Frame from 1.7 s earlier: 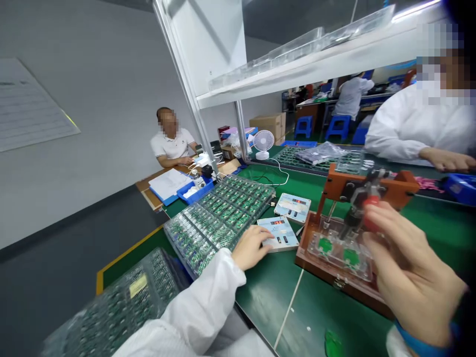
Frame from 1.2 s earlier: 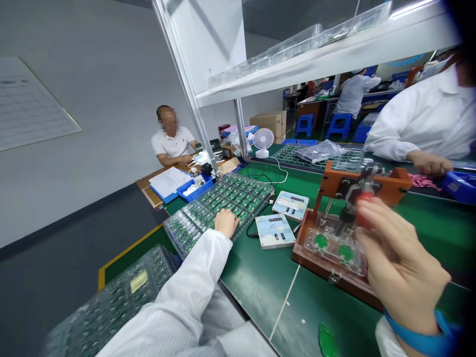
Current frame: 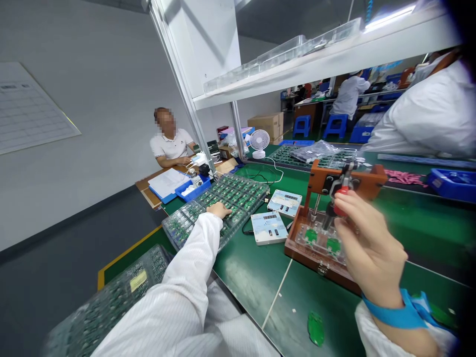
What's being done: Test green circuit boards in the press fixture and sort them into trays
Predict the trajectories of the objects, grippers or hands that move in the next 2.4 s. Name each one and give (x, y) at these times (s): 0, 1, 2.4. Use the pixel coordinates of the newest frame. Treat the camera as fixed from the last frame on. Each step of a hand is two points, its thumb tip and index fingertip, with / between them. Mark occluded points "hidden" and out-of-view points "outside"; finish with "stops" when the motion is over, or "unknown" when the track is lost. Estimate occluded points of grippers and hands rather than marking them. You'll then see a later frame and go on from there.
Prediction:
bunch of green circuit boards: hidden (221, 208) (254, 217)
left hand: (231, 213)/(226, 215) (224, 208)/(221, 208) (247, 220)/(250, 215)
right hand: (335, 222)/(335, 203) (335, 222)/(335, 204) (328, 274)/(328, 252)

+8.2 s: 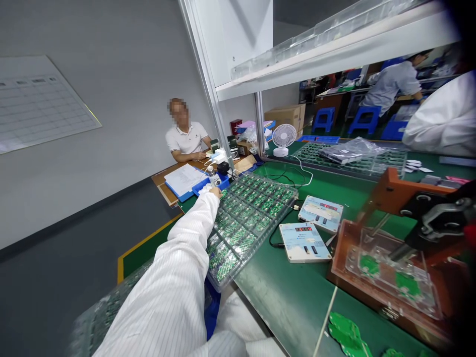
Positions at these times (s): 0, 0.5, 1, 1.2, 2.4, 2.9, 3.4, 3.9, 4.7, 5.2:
green oval circuit board: (369, 265) (369, 265) (369, 265) (369, 265) (369, 265) (369, 265) (369, 265) (369, 265) (373, 261) outside
green oval circuit board: (407, 284) (407, 284) (407, 284) (407, 284) (407, 284) (407, 284) (407, 284) (407, 284) (422, 288) outside
green oval circuit board: hidden hidden hidden hidden (340, 319) (326, 303) (326, 300) (327, 300) (336, 301) (336, 301)
bunch of green circuit boards: hidden hidden (292, 255) (353, 347) outside outside stops
left hand: (224, 192)/(221, 193) (227, 194)/(224, 192) (285, 255)/(291, 251) outside/(376, 351) (352, 334)/(354, 318) (324, 298)/(301, 302) (324, 299)/(301, 303) (323, 299)/(300, 303) (373, 262)/(373, 254) outside

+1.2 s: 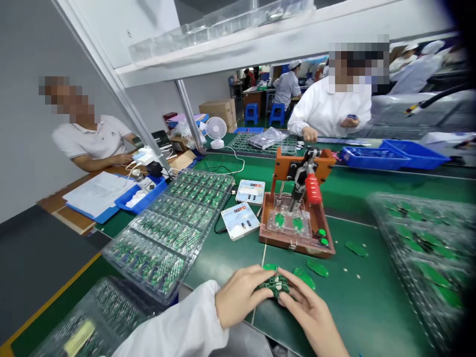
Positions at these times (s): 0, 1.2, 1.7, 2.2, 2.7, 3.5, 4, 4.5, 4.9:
red-handled press lever: (313, 189) (313, 189) (313, 189) (313, 192) (314, 122) stops
green oval circuit board: (280, 219) (280, 219) (280, 219) (280, 219) (280, 219) (280, 219) (312, 303) outside outside
green oval circuit board: (298, 223) (298, 223) (298, 223) (298, 223) (298, 223) (304, 225) (339, 326) outside outside
green oval circuit board: hidden (269, 269) (260, 262) (260, 260) (260, 260) (264, 258) stops
bunch of green circuit boards: (275, 285) (319, 293) (316, 281) stops
left hand: (275, 291)/(286, 279) (274, 276)/(275, 264) (257, 259)/(242, 272) (257, 260)/(242, 273) (256, 261)/(241, 274) (280, 219)/(280, 214) (310, 311)/(316, 306) unknown
right hand: (282, 292)/(275, 272) (320, 309)/(307, 288) (321, 238)/(319, 216) (307, 203)/(304, 181) (322, 103)/(310, 114) (307, 225)/(304, 222) (358, 321)/(351, 316) outside outside

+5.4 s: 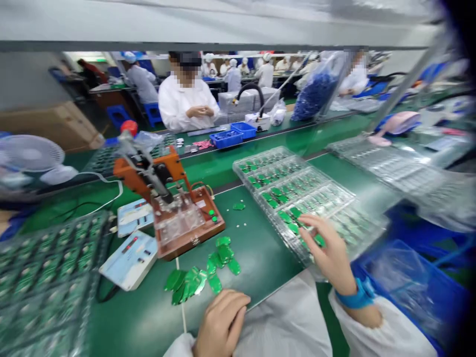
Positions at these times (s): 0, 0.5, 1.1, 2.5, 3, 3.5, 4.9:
red-handled press lever: (129, 128) (129, 128) (129, 128) (129, 128) (129, 128) (132, 133) (128, 200)
green oval circuit board: (173, 281) (170, 285) (175, 285) (173, 232) (172, 230) (173, 231) (169, 233)
green oval circuit board: (223, 242) (220, 247) (213, 252) (188, 223) (184, 226) stops
left hand: (241, 310)/(250, 305) (155, 290)/(162, 285) (167, 298)/(175, 285) (175, 236)/(174, 232) (181, 241)/(174, 231) (184, 249)/(176, 231) (164, 262)/(168, 263)
right hand: (301, 231)/(297, 223) (225, 257)/(219, 249) (215, 258)/(210, 246) (192, 229)/(188, 221) (174, 160)/(174, 149) (109, 110)/(122, 132) (150, 215)/(114, 207)

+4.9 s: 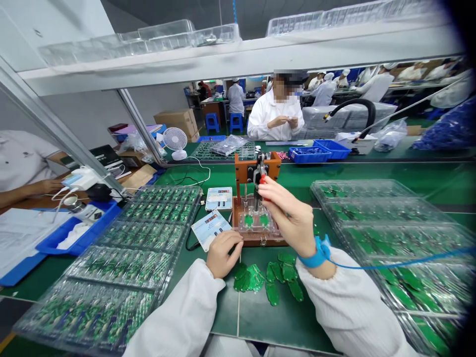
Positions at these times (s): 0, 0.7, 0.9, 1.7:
left hand: (241, 242)/(244, 245) (229, 224)/(229, 216) (221, 232)/(222, 205) (216, 234)/(217, 204)

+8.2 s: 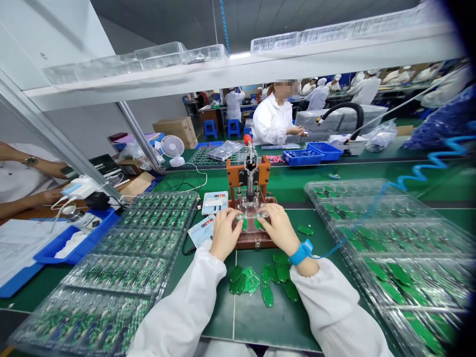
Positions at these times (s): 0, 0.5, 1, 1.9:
green oval circuit board: (243, 224) (259, 278) (447, 282) hidden
green oval circuit board: (259, 222) (277, 274) (456, 279) hidden
left hand: (239, 221)/(241, 216) (258, 269)/(252, 267) unknown
right hand: (260, 218)/(257, 215) (273, 272)/(272, 270) (448, 271)/(448, 271) (394, 260)/(395, 251)

